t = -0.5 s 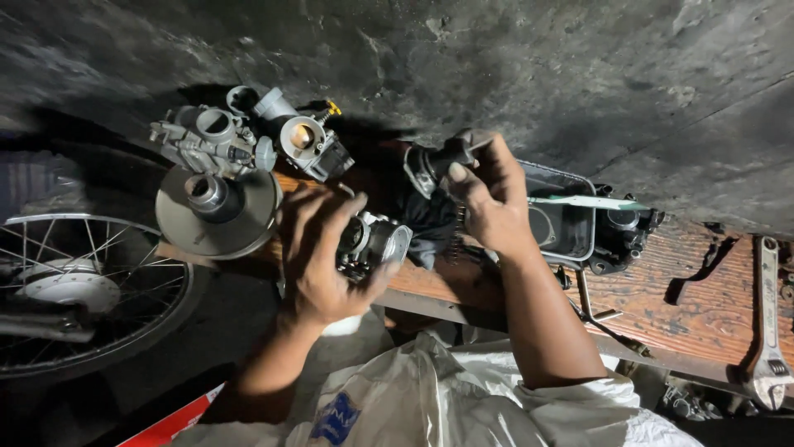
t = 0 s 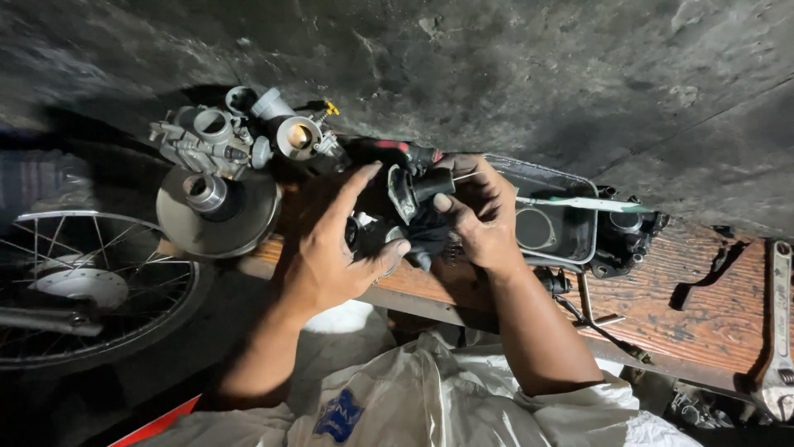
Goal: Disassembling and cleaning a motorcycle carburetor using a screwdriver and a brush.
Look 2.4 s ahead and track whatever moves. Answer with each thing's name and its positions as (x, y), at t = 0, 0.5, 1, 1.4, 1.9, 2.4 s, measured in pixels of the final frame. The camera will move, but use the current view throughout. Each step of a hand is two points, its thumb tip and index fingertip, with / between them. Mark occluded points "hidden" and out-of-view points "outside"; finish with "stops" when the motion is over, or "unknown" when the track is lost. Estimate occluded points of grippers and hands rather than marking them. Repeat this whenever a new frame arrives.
black diaphragm slide with needle: (417, 189) (407, 194) (406, 184) (407, 182) (390, 174) (395, 178)
thin coil spring: (454, 246) hidden hidden hidden (464, 204) (463, 201)
left hand: (404, 246)/(380, 171) (412, 233)/(387, 164) (395, 199)/(383, 178) (400, 197)/(388, 180) (392, 196)/(366, 194) (395, 200)/(376, 195)
right hand: (438, 198)/(438, 170) (425, 208)/(430, 178) (416, 218)/(427, 186) (422, 209)/(431, 182) (437, 206)/(453, 188) (436, 196)/(448, 160)

